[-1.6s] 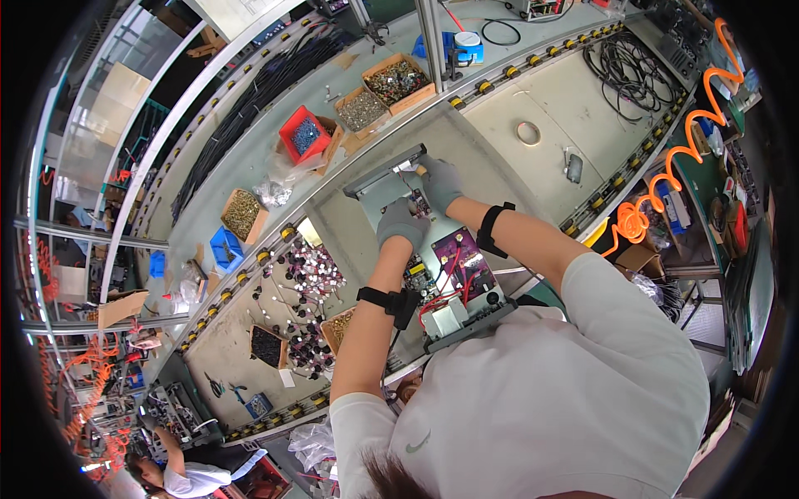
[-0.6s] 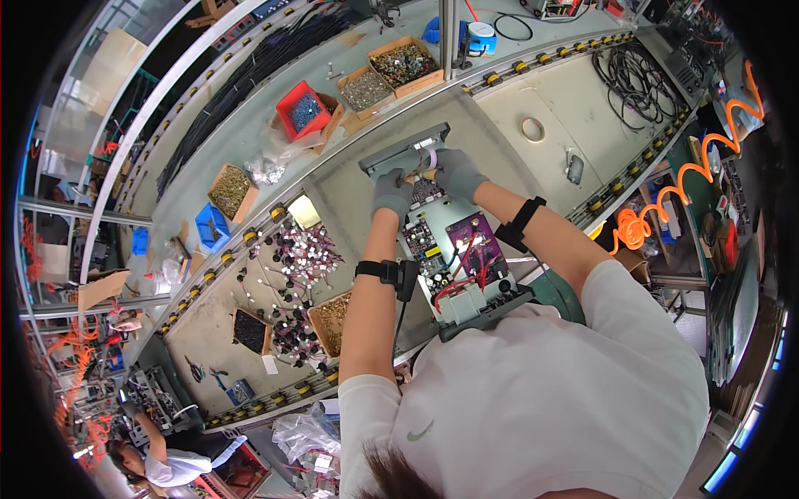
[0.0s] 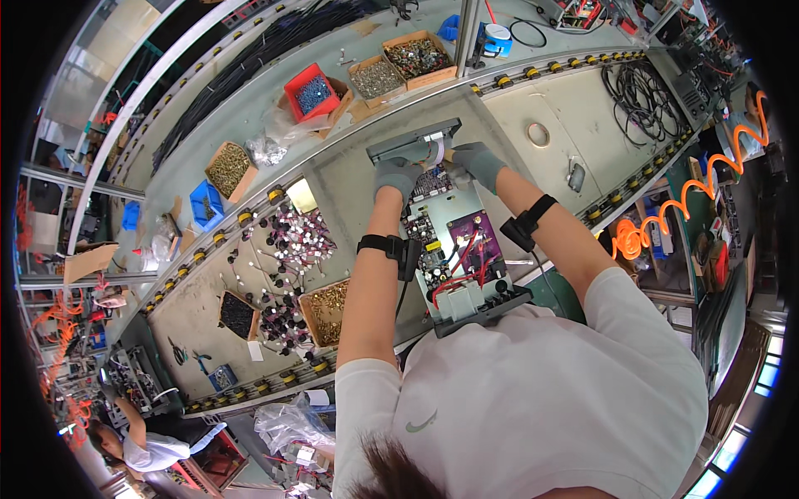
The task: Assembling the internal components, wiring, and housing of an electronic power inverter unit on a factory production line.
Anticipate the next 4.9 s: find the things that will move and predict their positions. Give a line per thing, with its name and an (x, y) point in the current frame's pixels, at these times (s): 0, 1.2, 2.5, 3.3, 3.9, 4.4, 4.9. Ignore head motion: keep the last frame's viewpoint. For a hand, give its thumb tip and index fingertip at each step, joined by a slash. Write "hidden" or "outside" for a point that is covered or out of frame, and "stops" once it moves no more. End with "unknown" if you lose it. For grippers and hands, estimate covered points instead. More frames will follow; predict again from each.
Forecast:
open grey inverter chassis with circuit boards: (443, 230) (443, 230) (443, 230) (444, 219) (405, 243) (385, 246) (388, 244)
long white flat cable: (519, 263) (519, 263) (519, 263) (521, 262) (499, 260) (445, 299) hidden
short pale purple ribbon cable: (438, 152) (354, 181) stops
left hand: (423, 166)/(409, 162) (453, 208)/(438, 191) (385, 287)/(385, 274) (497, 310)/(495, 293) (420, 351)/(385, 345) (419, 352)/(396, 348) (432, 349)/(416, 345)
right hand: (440, 154)/(442, 160) (427, 136)/(425, 116) (519, 231)/(519, 226) (551, 262)/(534, 260) (524, 235)/(501, 248) (456, 295)/(449, 294) (463, 302)/(460, 308)

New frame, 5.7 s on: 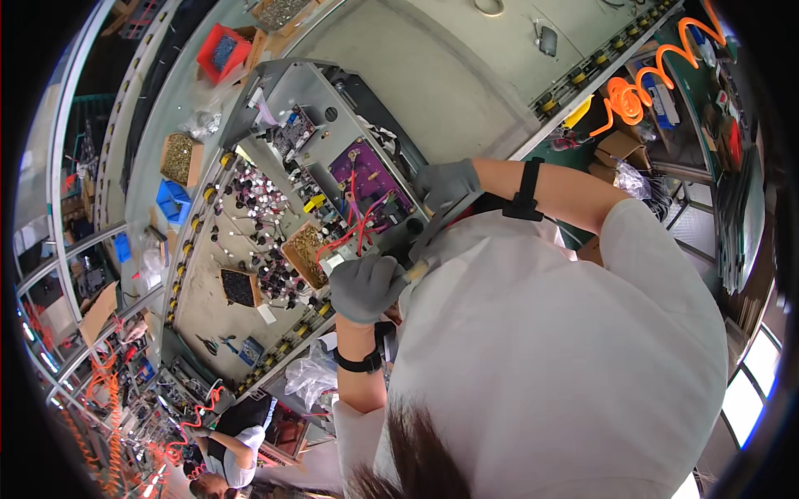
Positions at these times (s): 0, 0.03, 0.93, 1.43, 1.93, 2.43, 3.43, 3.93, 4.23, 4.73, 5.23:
left hand: (398, 271)/(391, 268) (398, 271)/(391, 267) (397, 276)/(386, 270) (392, 280)/(381, 275) (395, 286)/(382, 283) (385, 294)/(377, 294) (390, 288)/(383, 290) (390, 278)/(388, 284) (388, 279)/(384, 283) (398, 273)/(390, 274) (401, 268)/(391, 270)
right hand: (427, 211)/(429, 209) (428, 210)/(430, 208) (426, 218)/(431, 211) (421, 219)/(429, 212) (423, 222)/(429, 216) (414, 222)/(421, 221) (428, 217)/(423, 218) (427, 219)/(427, 217) (424, 229)/(424, 229) (417, 230)/(399, 230) (413, 230)/(399, 231)

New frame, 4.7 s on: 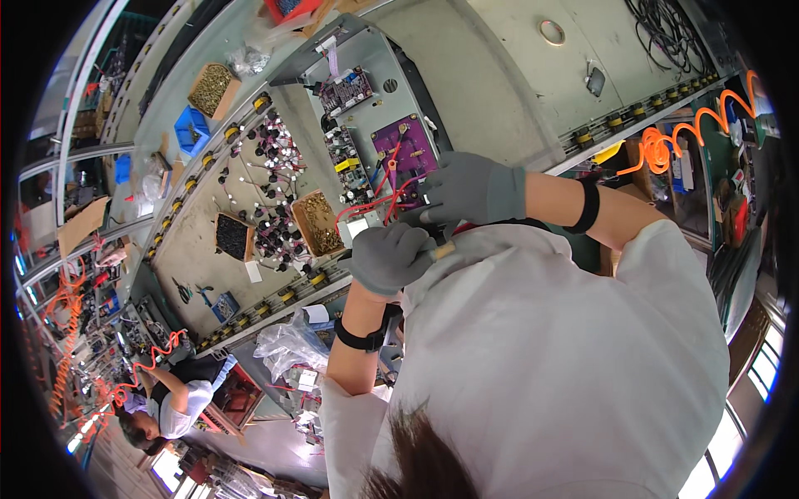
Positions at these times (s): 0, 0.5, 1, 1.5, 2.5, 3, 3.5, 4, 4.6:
open grey inverter chassis with circuit boards: (375, 132) (371, 132) (378, 129) (396, 125) (389, 131) (383, 133) (380, 134) (387, 129) (409, 135)
long white flat cable: hidden hidden (453, 184) (483, 161) (462, 152) (454, 151) (454, 150) (430, 151) (435, 164)
left hand: (425, 248)/(421, 245) (429, 244)/(421, 242) (456, 236)/(445, 230) (474, 208)/(466, 191) (424, 214)/(414, 196) (430, 214)/(422, 195) (430, 215)/(421, 193) (423, 219)/(413, 198) (368, 136)/(372, 114)
right hand: (452, 213)/(434, 207) (446, 212)/(432, 209) (473, 143)/(457, 146) (479, 99)/(455, 82) (409, 123)/(423, 117) (411, 126)/(425, 116) (411, 126)/(429, 124) (435, 147)/(432, 135) (501, 149)/(492, 135)

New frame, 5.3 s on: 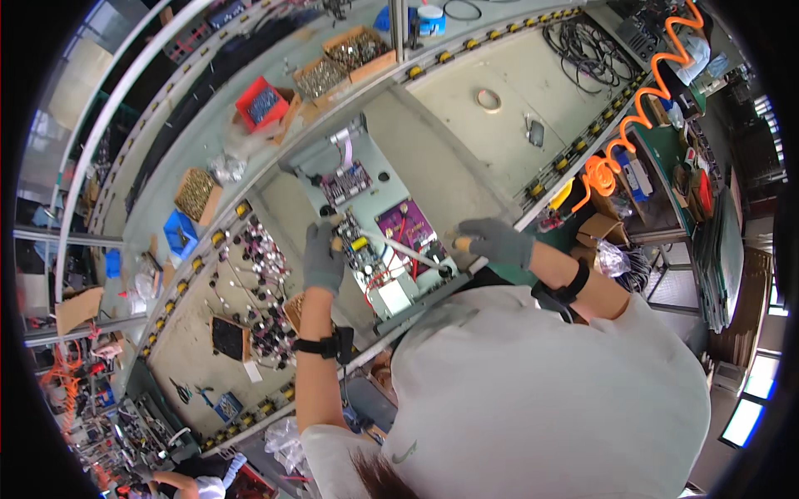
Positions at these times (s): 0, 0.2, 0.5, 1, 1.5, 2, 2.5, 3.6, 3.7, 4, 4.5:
open grey inverter chassis with circuit boards: (371, 225) (370, 233) (364, 238) (369, 224) (363, 229) (364, 228) (363, 220) (393, 181) (388, 182) (383, 184) (375, 200)
left hand: (333, 241)/(334, 219) (336, 248)/(337, 225) (330, 254)/(326, 234) (328, 247)/(328, 225) (329, 250)/(326, 229) (330, 250)/(326, 229) (329, 245)/(327, 219) (433, 243)/(419, 240) (431, 244)/(417, 241) (422, 247)/(411, 246) (414, 253)/(401, 258)
right hand: (462, 244)/(459, 229) (456, 255)/(455, 244) (453, 263)/(447, 252) (453, 265)/(444, 261) (450, 288)/(438, 273) (444, 295)/(441, 276) (449, 282)/(446, 263) (441, 236)/(438, 223) (439, 238)/(437, 224) (429, 246)/(426, 232) (419, 259)/(415, 244)

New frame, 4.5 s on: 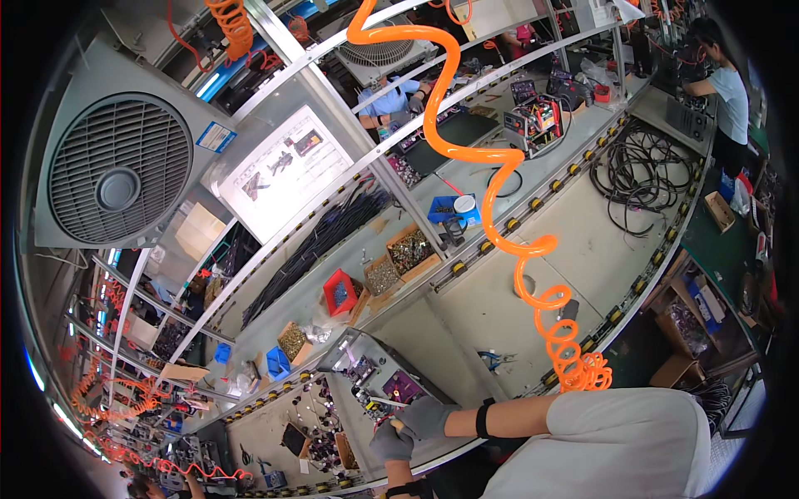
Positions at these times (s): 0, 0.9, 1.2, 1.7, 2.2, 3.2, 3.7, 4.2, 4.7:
open grey inverter chassis with circuit boards: (383, 384) (381, 383) (385, 380) (383, 380) (376, 386) (388, 389) (429, 368) (474, 346) (473, 349)
left hand: (404, 423)/(396, 424) (402, 426)/(396, 426) (402, 424)/(396, 424) (398, 420)/(389, 419) (395, 421)/(391, 422) (400, 453)/(379, 452) (411, 441)/(409, 439) (348, 425)/(343, 425) (339, 418)/(335, 415)
right hand: (401, 428)/(406, 418) (400, 428)/(406, 419) (401, 424)/(406, 416) (398, 423)/(408, 418) (394, 424)/(405, 418) (451, 390)/(459, 389) (496, 358)/(506, 354) (541, 319)/(553, 314) (543, 325)/(556, 321)

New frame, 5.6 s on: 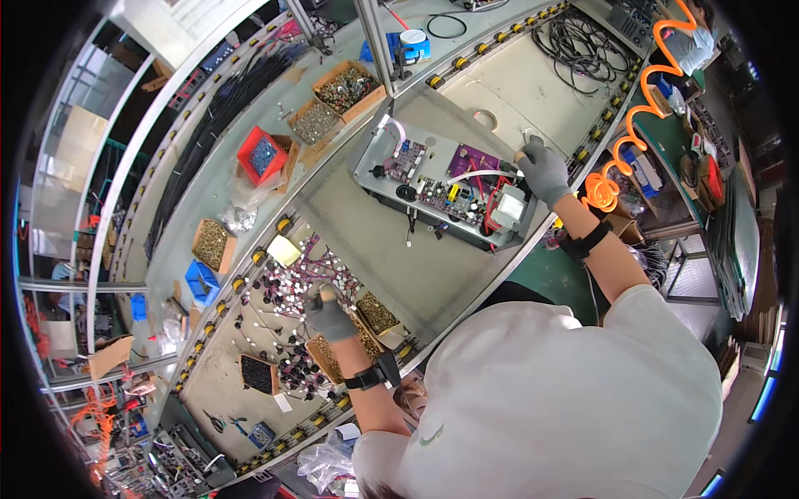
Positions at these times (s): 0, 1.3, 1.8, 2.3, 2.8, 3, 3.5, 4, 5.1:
wire harness with black ferrite ring: (315, 291) (314, 209) (317, 208) (310, 207) (315, 207) (314, 205) (317, 199) (314, 202) (306, 203)
left hand: (327, 287)/(318, 282) (356, 187)/(345, 188) (363, 183)/(354, 183) (345, 183)/(340, 185) (353, 186)/(345, 183) (353, 187)/(344, 185) (357, 185)/(348, 183) (356, 189)/(347, 188) (348, 184)/(337, 185)
right hand: (520, 154)/(524, 157) (482, 210)/(481, 201) (485, 214)/(483, 205) (492, 195)/(490, 190) (497, 197)/(498, 192) (496, 197)/(494, 191) (494, 198)/(496, 196) (491, 203)/(493, 198) (492, 193)/(493, 193)

